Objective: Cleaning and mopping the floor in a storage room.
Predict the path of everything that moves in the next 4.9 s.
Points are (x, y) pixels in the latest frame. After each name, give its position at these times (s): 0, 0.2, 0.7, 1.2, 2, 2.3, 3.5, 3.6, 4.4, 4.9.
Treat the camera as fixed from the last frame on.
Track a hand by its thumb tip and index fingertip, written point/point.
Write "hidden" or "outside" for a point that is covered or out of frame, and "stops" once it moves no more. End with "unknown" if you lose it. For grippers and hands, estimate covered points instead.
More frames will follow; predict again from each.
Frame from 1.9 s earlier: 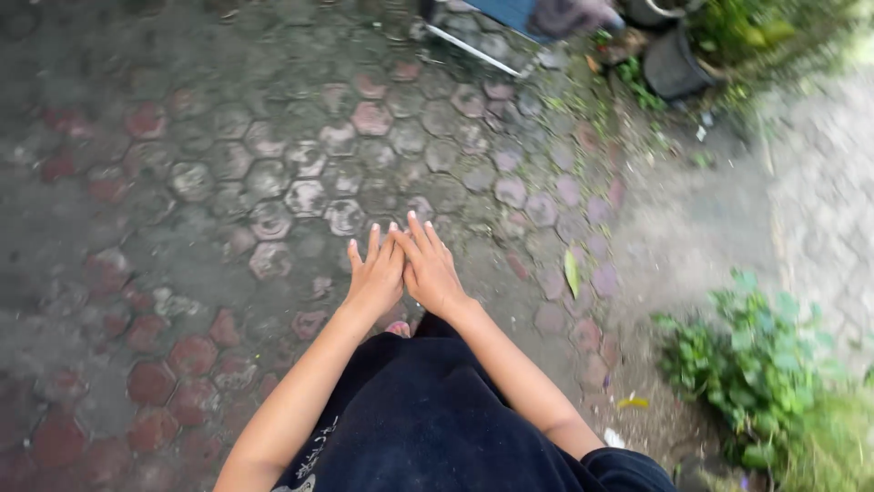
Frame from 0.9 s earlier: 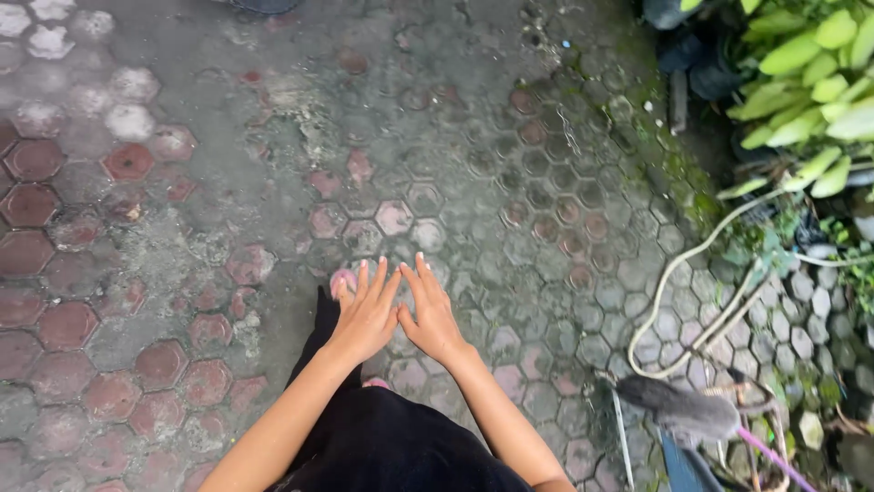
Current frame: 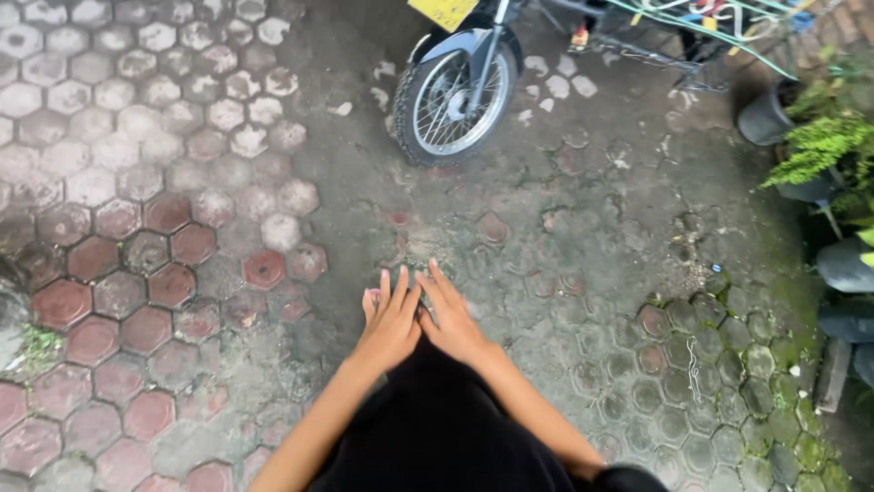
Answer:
left hand: (414, 318)/(416, 281) (389, 226)/(395, 192) (411, 90)/(426, 61) (454, 40)/(484, 31) (579, 105)/(602, 114) (617, 114)/(641, 122) (870, 135)/outside outside outside outside
right hand: (424, 313)/(422, 273) (398, 217)/(393, 175) (413, 86)/(425, 52) (467, 28)/(493, 12) (587, 98)/(619, 97) (630, 102)/(664, 103) outside outside outside outside

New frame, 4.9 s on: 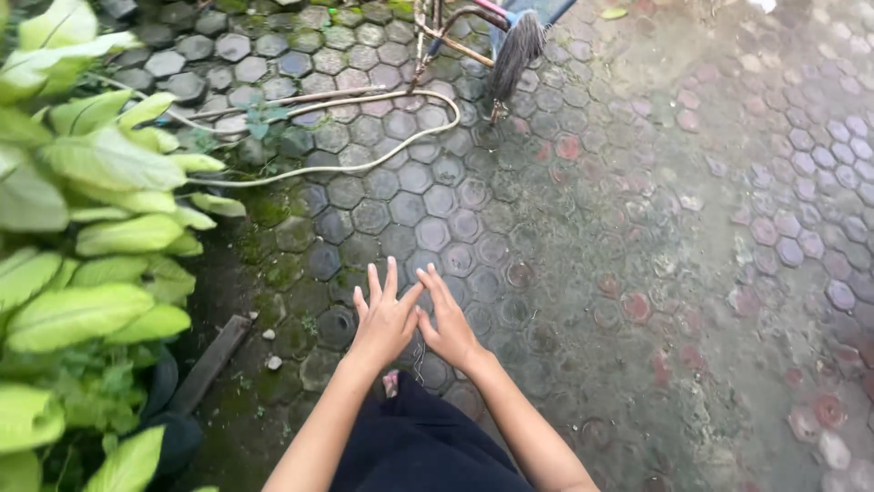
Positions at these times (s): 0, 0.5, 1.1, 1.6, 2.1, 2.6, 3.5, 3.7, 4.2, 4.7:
string mop with purple handle: (516, 34) (516, 34) (516, 34) outside outside outside outside outside outside outside
left hand: (415, 312)/(422, 280) (417, 108)/(427, 84) outside outside outside outside outside outside outside outside
right hand: (420, 313)/(421, 273) (422, 102)/(428, 65) outside (505, 19)/(514, 4) outside outside outside outside outside outside

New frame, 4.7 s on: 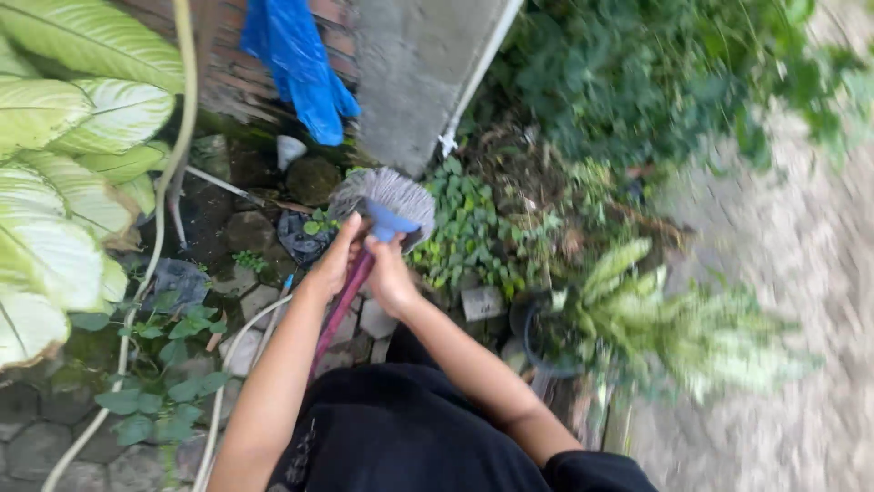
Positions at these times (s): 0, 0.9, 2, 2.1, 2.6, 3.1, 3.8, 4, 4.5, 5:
string mop with purple handle: (358, 276) (384, 111) (396, 107) (394, 102) (391, 64) stops
pale yellow garden hose: (158, 232) (158, 232) (158, 232) (158, 232) (158, 232) (164, 172) (204, 327) (166, 223) (243, 241) (246, 253)
left hand: (353, 216)/(386, 227) (400, 130)/(396, 147) (417, 120)/(395, 117) (415, 118)/(395, 113) (309, 118)/(290, 100) (178, 74)/(143, 52) (130, 185)/(121, 182) (167, 175)/(154, 177) (375, 136)/(366, 139) (394, 173)/(404, 188)
right hand: (373, 240)/(363, 234) (442, 149)/(432, 156) (437, 165)/(448, 153) (428, 165)/(435, 145) (339, 137)/(353, 115) outside (153, 226)/(145, 215) (190, 183)/(172, 160) (390, 98)/(394, 96) (413, 119)/(411, 123)

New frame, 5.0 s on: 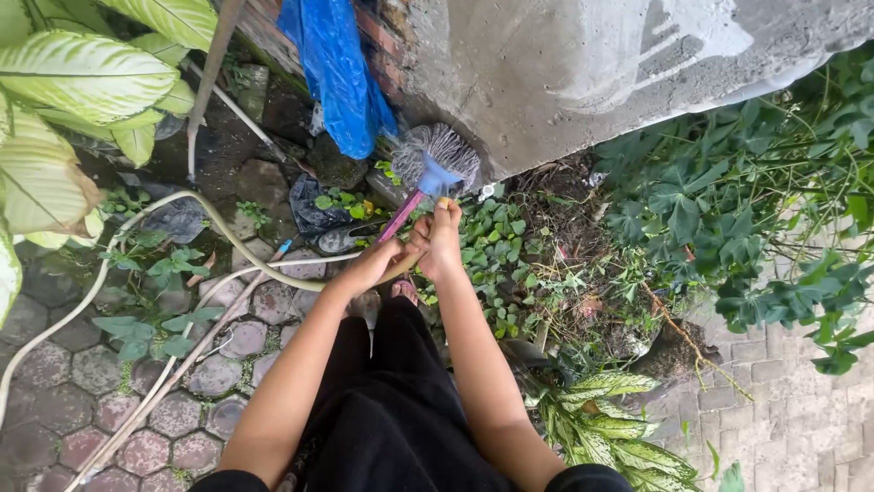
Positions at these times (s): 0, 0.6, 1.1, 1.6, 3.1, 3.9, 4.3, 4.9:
pale yellow garden hose: (232, 239) (221, 264) (222, 260) (219, 256) (228, 250) (236, 235) (236, 234) (242, 226)
left hand: (400, 245)/(406, 262) (427, 202)/(440, 211) (426, 192)/(432, 191) (426, 202)/(426, 196) (380, 207)/(385, 226) (378, 214)/(385, 219) (376, 214)/(384, 219) (412, 220)/(410, 227)
right hand: (440, 202)/(438, 203) (422, 223)/(419, 231) (415, 226)/(410, 235) (419, 226)/(415, 234) (397, 177)/(396, 180) (408, 178)/(413, 177) (406, 180)/(415, 178) (438, 193)/(440, 194)

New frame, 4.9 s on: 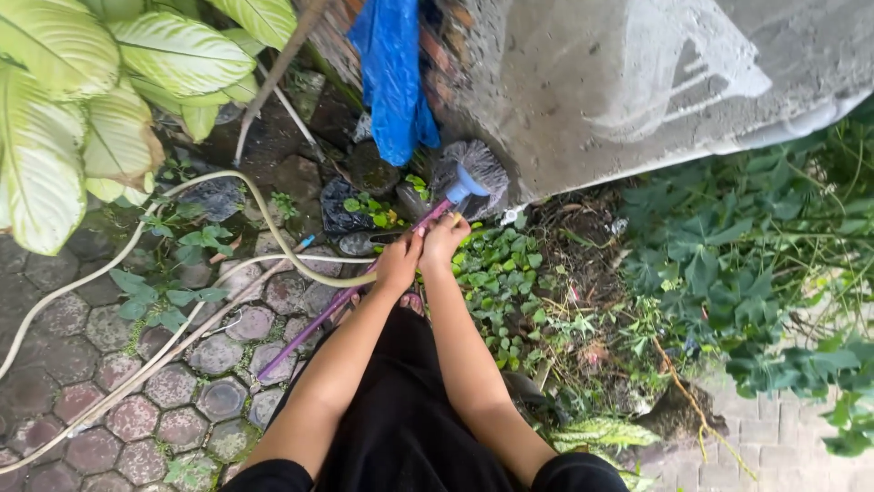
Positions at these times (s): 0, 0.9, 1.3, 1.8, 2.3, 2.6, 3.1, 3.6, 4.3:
pale yellow garden hose: (266, 216) (280, 226) (277, 228) (277, 226) (279, 227) (282, 217) stops
left hand: (422, 232)/(420, 240) (431, 244)/(429, 254) (433, 250)/(431, 259) (431, 247)/(432, 257) (434, 251)/(433, 258) (435, 237)/(438, 246) (446, 215)/(450, 224) (461, 234)/(461, 244) (429, 228)/(443, 248)
right hand: (452, 213)/(454, 215) (457, 221)/(457, 221) (457, 225)/(457, 227) (453, 224)/(454, 224) (457, 228)/(456, 229) (461, 212)/(463, 211) (477, 188)/(479, 188) (485, 212)/(484, 212) (460, 204)/(464, 201)

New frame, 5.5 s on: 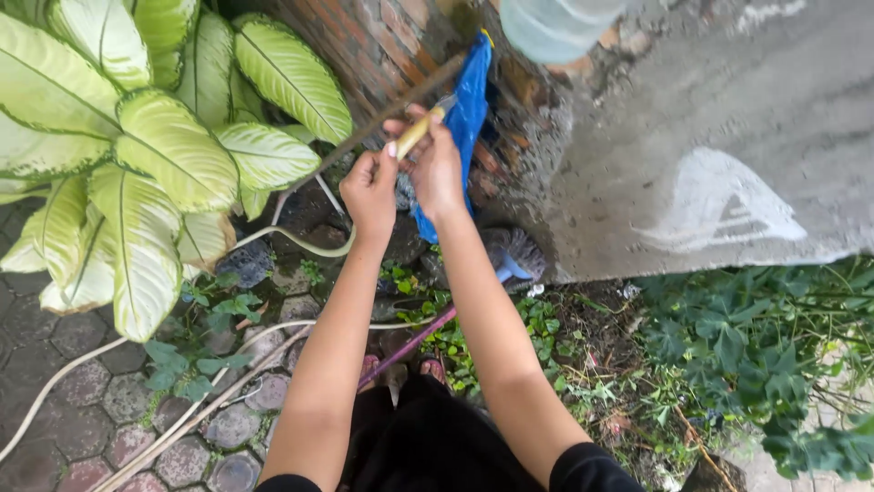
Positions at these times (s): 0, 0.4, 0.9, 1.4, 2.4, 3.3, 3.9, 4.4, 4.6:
string mop with purple handle: (444, 318) (444, 318) (444, 318) (444, 318) (444, 318) (444, 318) (502, 288) (486, 310) (483, 320)
small white tap valve: (537, 290) (537, 290) (537, 290) (537, 290) (540, 275) (541, 288) (561, 303) stops
left hand: (390, 148)/(391, 169) (390, 81)/(396, 101) (451, 134)/(426, 108) (524, 331)/(532, 321) (530, 306)/(534, 277) (523, 310)/(521, 300) (504, 289)/(489, 271) (487, 317)/(483, 288) (491, 326)/(496, 305)
right hand: (438, 121)/(419, 110) (430, 67)/(405, 72) (465, 144)/(464, 134) (512, 326)/(518, 321) (522, 282)/(524, 278) (528, 284)/(531, 296) (505, 312)/(503, 300) (513, 318)/(485, 317) (533, 320)/(485, 295)

